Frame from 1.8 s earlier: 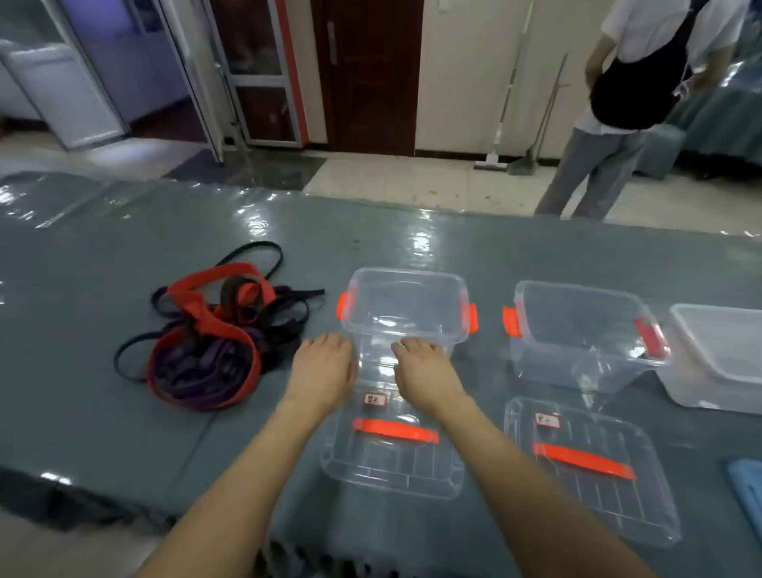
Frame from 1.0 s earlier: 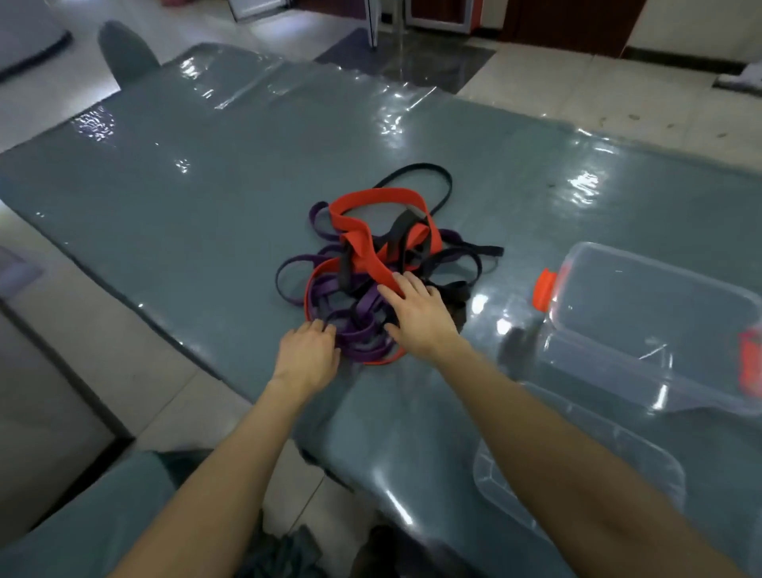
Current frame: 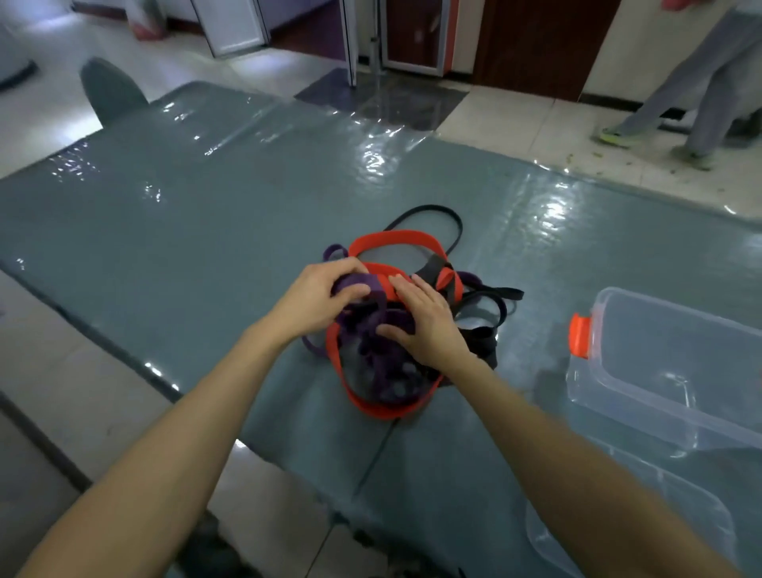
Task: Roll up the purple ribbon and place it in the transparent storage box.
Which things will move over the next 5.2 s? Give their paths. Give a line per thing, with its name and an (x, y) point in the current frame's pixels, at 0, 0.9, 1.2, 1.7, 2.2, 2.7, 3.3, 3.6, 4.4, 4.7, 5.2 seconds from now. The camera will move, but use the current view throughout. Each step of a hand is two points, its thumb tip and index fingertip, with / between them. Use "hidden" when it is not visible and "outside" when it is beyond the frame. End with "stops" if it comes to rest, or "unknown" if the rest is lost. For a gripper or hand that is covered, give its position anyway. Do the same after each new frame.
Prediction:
wide purple ribbon: (375, 334) (531, 221) (594, 316) (528, 297) (484, 392) (590, 371) (533, 312) (558, 399) (568, 309) (568, 242) (460, 400)
left hand: (362, 289)/(364, 285) (477, 198)/(458, 158) (569, 265)/(500, 213) (494, 230)/(505, 261) (492, 300)/(516, 240) (533, 413)/(530, 384) (609, 190)/(673, 164) (582, 306)/(601, 271) (524, 198)/(529, 156) (487, 85)/(482, 37) (332, 274)/(351, 255)
right hand: (381, 327)/(393, 287) outside (690, 27)/(677, 15) outside (525, 376)/(521, 251) (751, 376)/outside (665, 275)/(668, 204) (589, 352)/(587, 302) (693, 290)/(682, 268) (680, 220)/(681, 178) (599, 299)/(595, 250)

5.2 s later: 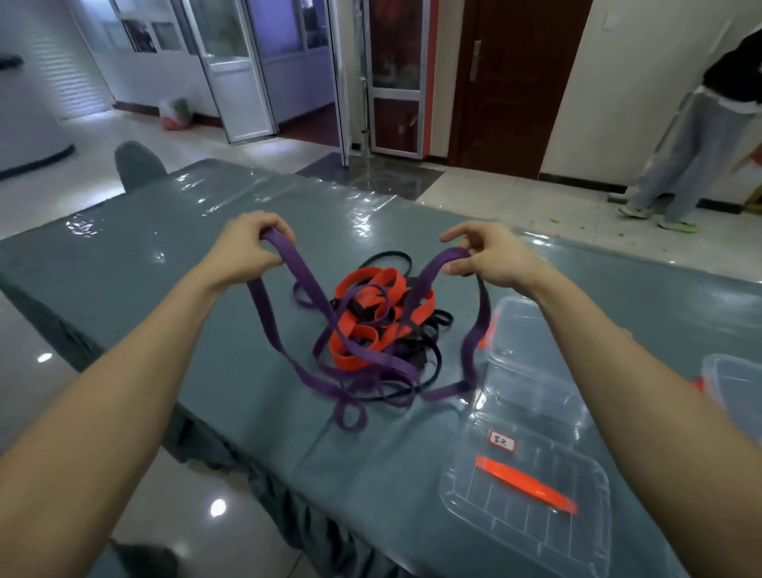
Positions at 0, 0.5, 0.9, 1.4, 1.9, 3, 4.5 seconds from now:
wide purple ribbon: (363, 352) (386, 337) (366, 345) (344, 344) (353, 306) (459, 200) (596, 382)
left hand: (276, 262)/(288, 247) (395, 332)/(393, 295) (407, 267)/(399, 266) (328, 251)/(320, 252) (321, 196)/(327, 211) (546, 20)/(551, 56) (648, 362)/(648, 336)
right hand: (446, 274)/(444, 244) (431, 264)/(427, 232) (438, 321)/(434, 290) (405, 287)/(413, 289) (391, 205)/(392, 188) outside (717, 355)/(724, 356)

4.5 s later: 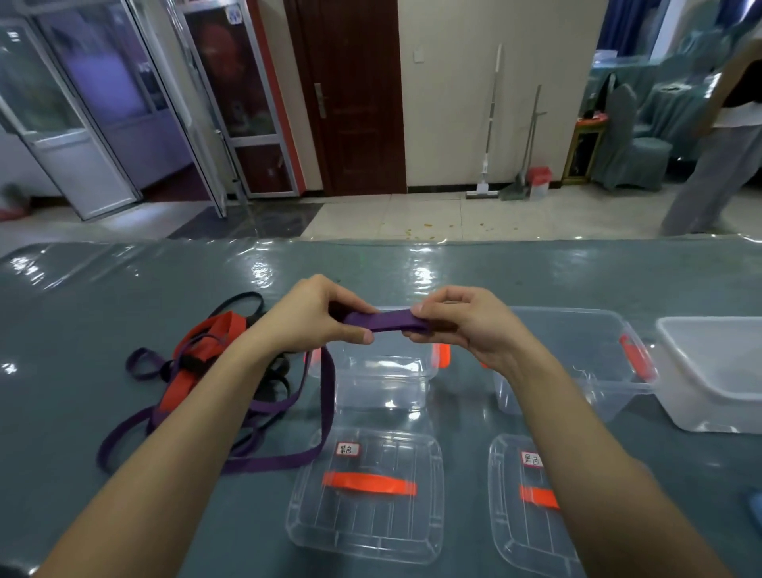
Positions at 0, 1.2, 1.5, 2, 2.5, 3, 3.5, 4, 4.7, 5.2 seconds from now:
wide purple ribbon: (333, 369) (371, 343) (372, 342) (370, 346) (381, 332) (393, 317) (377, 333) (386, 322) (386, 299) (350, 330)
left hand: (373, 338)/(376, 314) (396, 306)/(402, 286) (402, 301)/(407, 283) (402, 304)/(408, 288) (404, 306)/(407, 285) (408, 297)/(412, 278) (392, 318)/(400, 296) (397, 307)/(398, 289) (390, 283)/(386, 264) (363, 320)/(363, 301)
right hand: (414, 315)/(421, 314) (423, 309)/(425, 294) (425, 310)/(428, 293) (418, 324)/(420, 306) (425, 300)/(427, 286) (428, 292)/(425, 282) (407, 330)/(412, 316) (406, 318)/(406, 307) (409, 294)/(410, 277) (374, 325)/(379, 289)

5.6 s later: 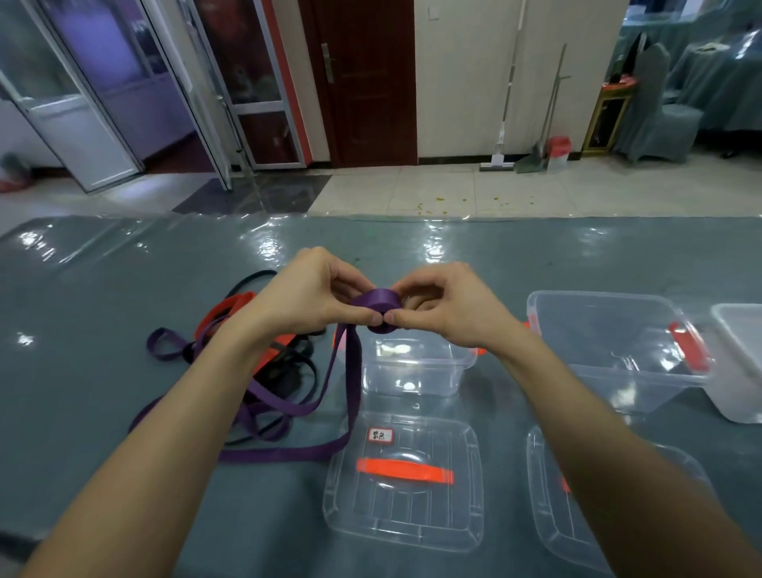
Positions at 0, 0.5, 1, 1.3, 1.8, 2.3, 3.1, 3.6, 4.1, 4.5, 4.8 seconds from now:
wide purple ribbon: (367, 330) (323, 286) (289, 283) (284, 299) (284, 294) (284, 273) (288, 296) (284, 294) (290, 283) (289, 273) (283, 273)
left hand: (381, 319)/(383, 297) (318, 276)/(323, 253) (277, 271)/(291, 252) (279, 289)/(288, 271) (281, 289)/(288, 270) (280, 268)/(288, 249) (279, 289)/(288, 269) (282, 285)/(292, 265) (281, 279)/(290, 258) (282, 265)/(289, 243) (274, 263)/(281, 241)
right hand: (390, 314)/(390, 297) (344, 270)/(346, 256) (304, 268)/(311, 257) (291, 286)/(297, 273) (287, 284)/(296, 270) (294, 264)/(302, 257) (306, 285)/(313, 277) (295, 288)/(303, 269) (302, 286)/(312, 267) (303, 259)/(308, 252) (301, 261)/(302, 254)

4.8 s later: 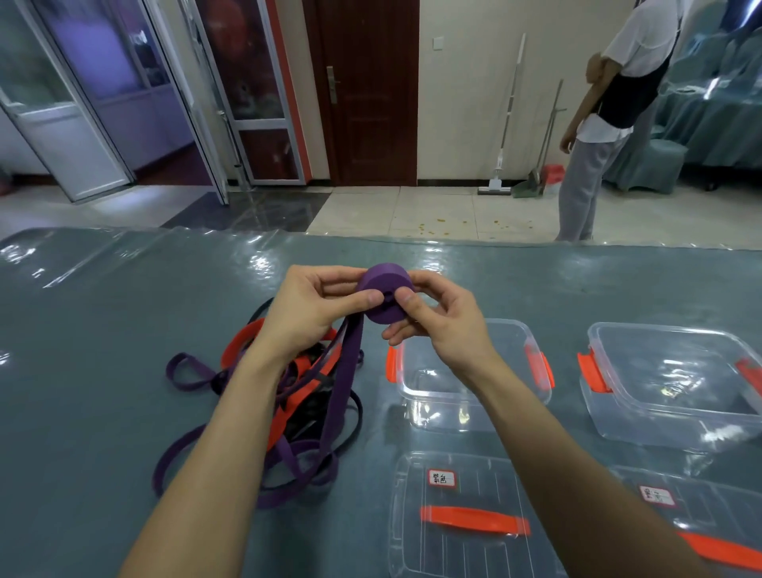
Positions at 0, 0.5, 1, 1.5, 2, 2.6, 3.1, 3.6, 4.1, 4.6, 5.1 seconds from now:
wide purple ribbon: (380, 305) (358, 178) (340, 89) (406, 320) (451, 391) (457, 471) (454, 512) (466, 475) (499, 449) (491, 485) (498, 457)
left hand: (380, 295)/(378, 271) (353, 167)/(353, 126) (325, 57)/(325, 29) (398, 317)/(395, 303) (441, 381)/(434, 376) (446, 466)/(443, 453) (451, 500)/(449, 480) (462, 469)/(463, 442) (491, 462)/(482, 427) (483, 486)/(491, 457) (487, 485)/(482, 438)
right hand: (399, 293)/(395, 285) (379, 160)/(375, 140) (369, 55)/(362, 38) (427, 310)/(419, 302) (476, 383)/(459, 380) (480, 465)/(472, 460) (475, 508)/(472, 493) (479, 486)/(479, 456) (509, 463)/(509, 437) (497, 488)/(498, 454) (516, 454)/(510, 435)

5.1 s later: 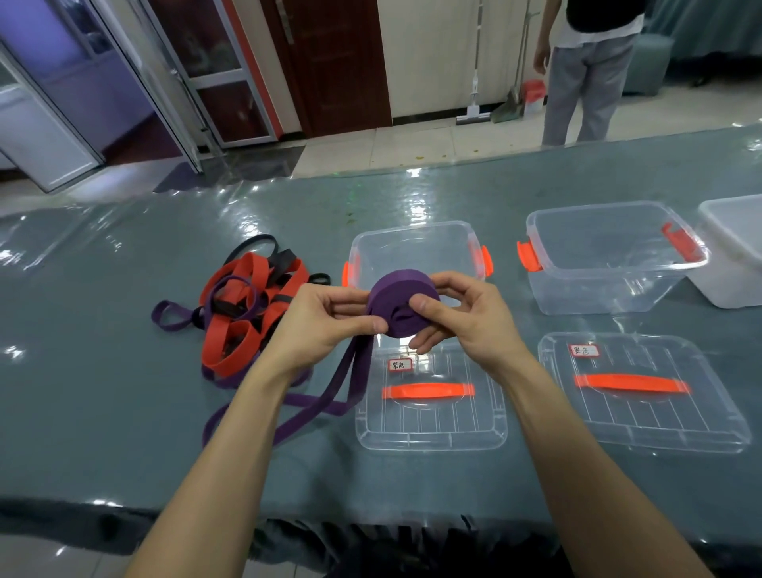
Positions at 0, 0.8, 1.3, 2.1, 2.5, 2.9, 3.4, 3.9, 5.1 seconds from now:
wide purple ribbon: (400, 306) (391, 337) (368, 319) (320, 292) (293, 294) (306, 282) (316, 252) (325, 251) (309, 231)
left hand: (387, 324)/(387, 294) (379, 353)/(387, 317) (352, 329)/(354, 297) (302, 312)/(305, 285) (292, 298)/(295, 281) (305, 284)/(305, 271) (311, 250)/(313, 231) (307, 246)/(317, 237) (291, 237)/(297, 226)
right hand: (413, 301)/(415, 292) (398, 345)/(400, 326) (377, 334)/(378, 317) (335, 296)/(341, 284) (303, 290)/(309, 260) (303, 286)/(314, 264) (325, 260)/(332, 245) (333, 258)/(332, 241) (316, 240)/(320, 228)

